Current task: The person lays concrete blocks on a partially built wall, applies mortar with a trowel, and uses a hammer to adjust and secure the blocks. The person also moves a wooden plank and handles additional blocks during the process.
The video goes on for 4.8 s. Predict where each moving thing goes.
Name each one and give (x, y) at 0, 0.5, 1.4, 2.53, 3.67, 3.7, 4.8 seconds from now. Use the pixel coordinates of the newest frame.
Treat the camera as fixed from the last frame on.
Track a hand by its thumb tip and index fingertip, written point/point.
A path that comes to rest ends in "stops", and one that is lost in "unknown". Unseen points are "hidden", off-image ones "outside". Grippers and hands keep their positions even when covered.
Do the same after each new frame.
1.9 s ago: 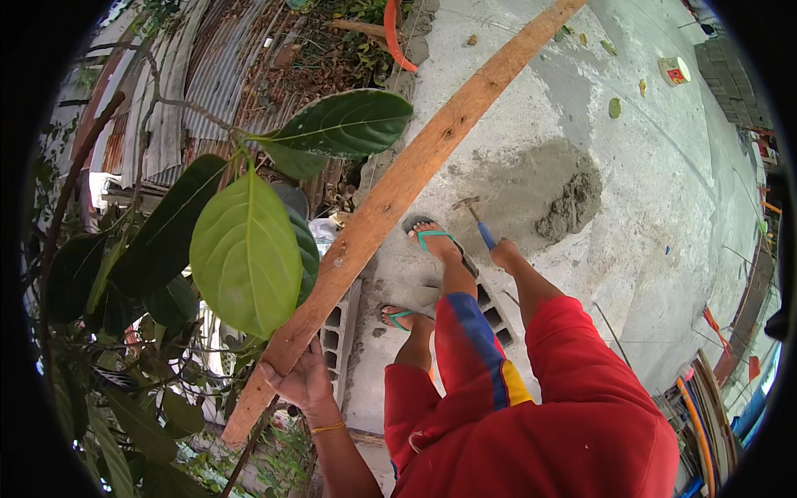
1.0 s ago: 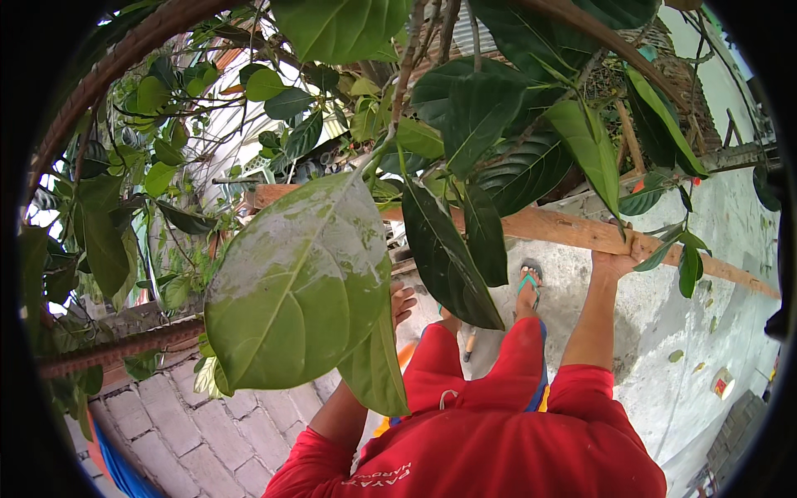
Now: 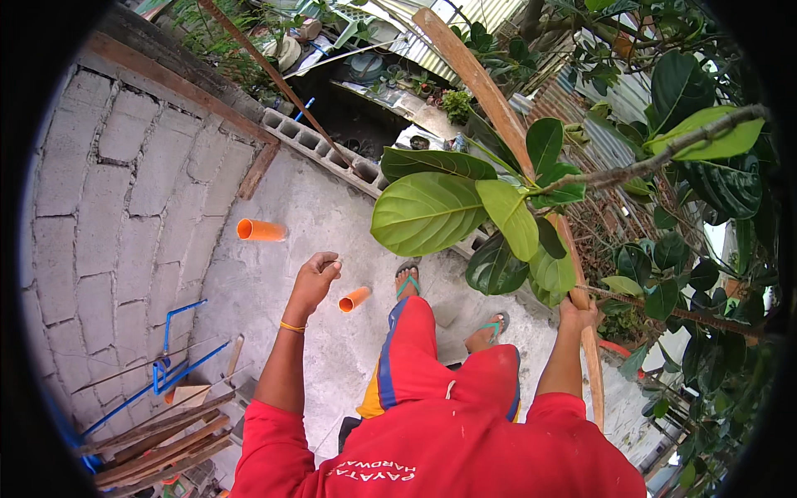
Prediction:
long wooden plank: (573, 268) (572, 286) (565, 298) (584, 330) (598, 337) (599, 336) (589, 323)
left hand: (337, 265)/(336, 257) (297, 247)/(298, 234) (504, 276)/(527, 259) (535, 234)/(539, 217) (457, 66)/(461, 55) (459, 68)/(462, 57) (472, 94)/(473, 80)
right hand: (593, 300)/(589, 288) (591, 305)/(587, 294) (582, 300)/(579, 296) (516, 346)/(508, 337) (586, 309)/(571, 293) (585, 308)/(571, 292) (584, 286)/(580, 283)

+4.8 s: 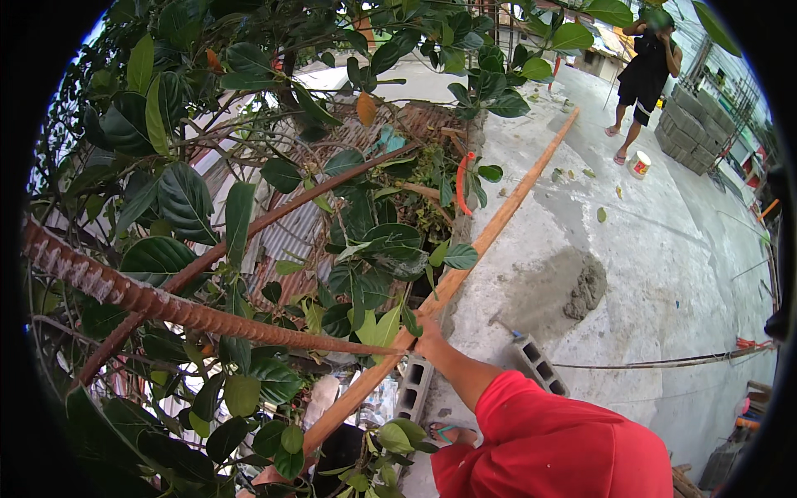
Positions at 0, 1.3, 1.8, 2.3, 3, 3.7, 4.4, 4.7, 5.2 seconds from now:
long wooden plank: (436, 303) (443, 291) (444, 290) (424, 296) (411, 289) (390, 345) (412, 287) (420, 280) (403, 284)
left hand: (302, 460)/(292, 457) (316, 436)/(306, 434) (316, 445)/(306, 444) (299, 458)/(289, 457) outside outside (351, 462)/(330, 448) (363, 449)/(346, 439) (359, 443)/(344, 435)
right hand: (409, 312)/(409, 314) (479, 323)/(480, 331) (438, 284)/(434, 296) (416, 294)/(409, 304) (406, 303)/(394, 304) (394, 306)/(388, 310) (392, 331)/(391, 331) (398, 340)/(395, 337) (388, 341)/(386, 337)

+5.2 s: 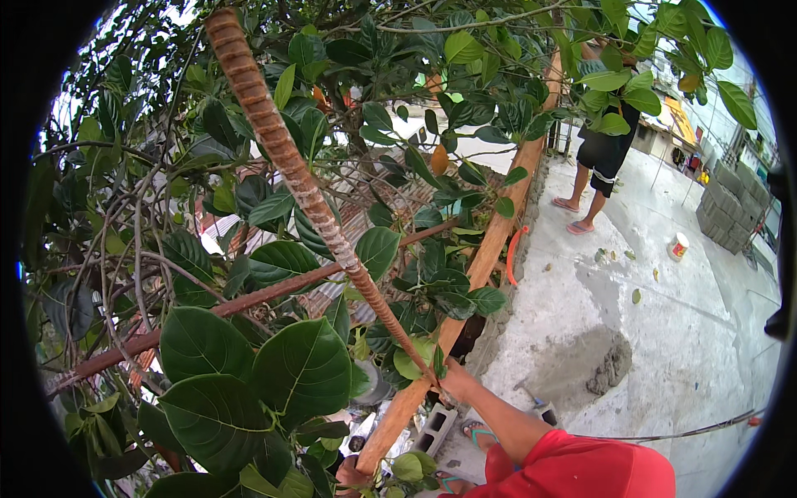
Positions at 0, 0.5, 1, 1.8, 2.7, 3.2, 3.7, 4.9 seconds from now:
long wooden plank: (451, 330) (428, 323) (429, 339) (439, 326) (440, 331) (436, 346) (433, 362) (434, 390)
left hand: (370, 467)/(356, 458) (368, 472)/(350, 460) (365, 462)/(354, 452) (378, 453)/(367, 448) (391, 440)/(383, 432) (395, 436)/(388, 433) (398, 434)/(390, 433) (418, 432)/(410, 430)
right hand: (430, 375)/(428, 371) (417, 367)/(413, 359) (420, 346)/(412, 356) (434, 343)/(432, 358) (515, 400)/(520, 402) (530, 409)/(536, 401) (537, 421)/(538, 408) (562, 416)/(558, 407)

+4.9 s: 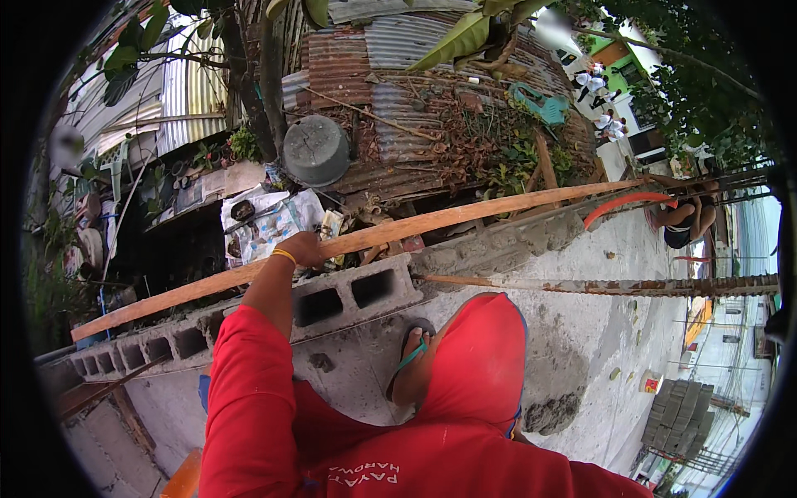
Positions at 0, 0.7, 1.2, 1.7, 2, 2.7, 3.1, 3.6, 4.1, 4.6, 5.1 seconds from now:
long wooden plank: (405, 228) (424, 221) (421, 221) (423, 228) (397, 232) (379, 245) (362, 249) (360, 255) (353, 262) (321, 272) (326, 269)
blue-handled claw hammer: hidden (493, 363) (497, 354) (593, 308) (565, 258) (411, 214) (402, 210) (398, 219) stops
left hand: (317, 267)/(310, 253) (311, 255)/(302, 246) (303, 255)/(310, 243) (318, 268)/(311, 252) (318, 265)/(310, 253) (319, 280)/(315, 260) (319, 276)/(315, 259) (319, 271)/(313, 259) (320, 275)/(316, 263) (282, 293)/(277, 279) (282, 289)/(275, 282)
right hand: (495, 425)/(499, 409) (491, 370)/(497, 371) (489, 362)/(491, 360) (584, 306)/(582, 323) (553, 274)/(556, 276) (419, 238)/(422, 216) (414, 238)/(415, 224) (405, 244)/(409, 231) (401, 249)/(404, 234) (406, 251)/(411, 236) (409, 246)/(413, 232)

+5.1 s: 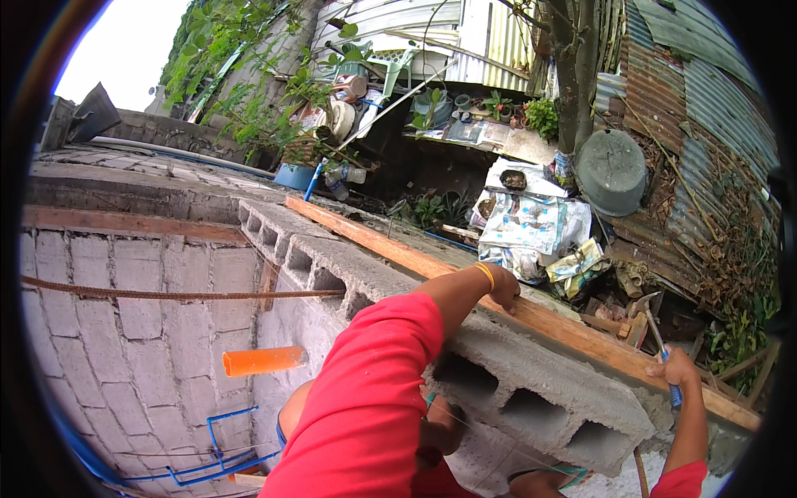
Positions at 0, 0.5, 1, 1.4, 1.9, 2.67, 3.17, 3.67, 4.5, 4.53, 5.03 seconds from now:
long wooden plank: (567, 331) (565, 330) (569, 337) (565, 337) (596, 349) (652, 372) (632, 366) (595, 347) (560, 331) (560, 330) (549, 323)
blue-handled claw hammer: (660, 345) (660, 345) (657, 347) (655, 348) (652, 350) (664, 339) hidden outside (590, 304) (590, 311) (578, 320)
left hand: (511, 315)/(509, 298) (513, 315)/(510, 299) (508, 316)/(513, 298) (493, 269)/(502, 254) (514, 316)/(519, 289) (519, 325)/(519, 301) (517, 320)/(516, 301) (528, 326)/(529, 308) (524, 323)/(530, 320) (523, 322)/(530, 319) (525, 316)/(529, 314)
right hand: (648, 376)/(662, 363) (648, 374)/(663, 361) (642, 376)/(657, 366) (639, 375)/(654, 361) (634, 379)/(650, 361) (656, 357)/(665, 353) unknown

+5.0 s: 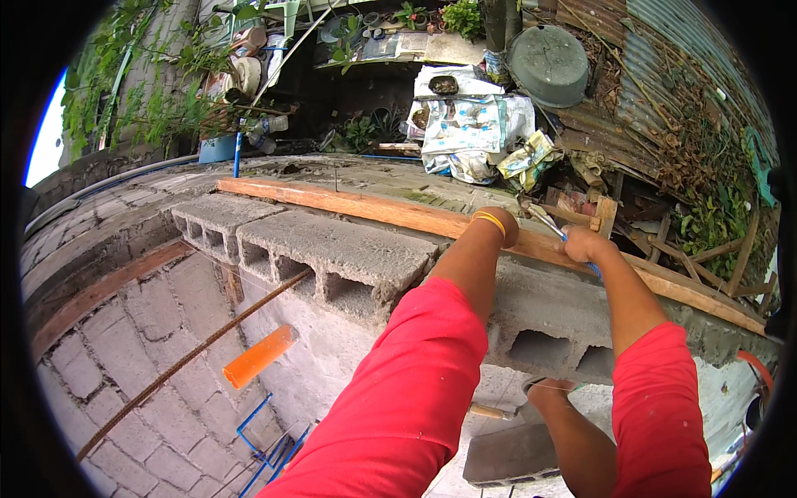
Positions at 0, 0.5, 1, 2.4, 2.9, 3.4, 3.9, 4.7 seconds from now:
long wooden plank: (529, 243) (503, 236) (503, 233) (488, 233) (452, 243) (405, 290) outside outside
blue-handled claw hammer: (554, 229) (551, 225) (560, 226) (535, 200) (512, 224) (446, 256) (339, 470) (181, 384)
left hand: (502, 237)/(504, 232) (298, 451)/(290, 428) (313, 369)/(313, 358) (268, 373)/(270, 364) (232, 493)/(224, 471) (126, 406)/(107, 386) (200, 392)/(195, 381) (161, 302)/(165, 290)
right hand: (557, 247)/(566, 239) (559, 249)/(565, 233) (562, 247)/(571, 233) (537, 219)/(550, 209) (523, 253)/(529, 251) (437, 271)/(455, 275) (338, 487)/(356, 489) (177, 411)/(191, 410)

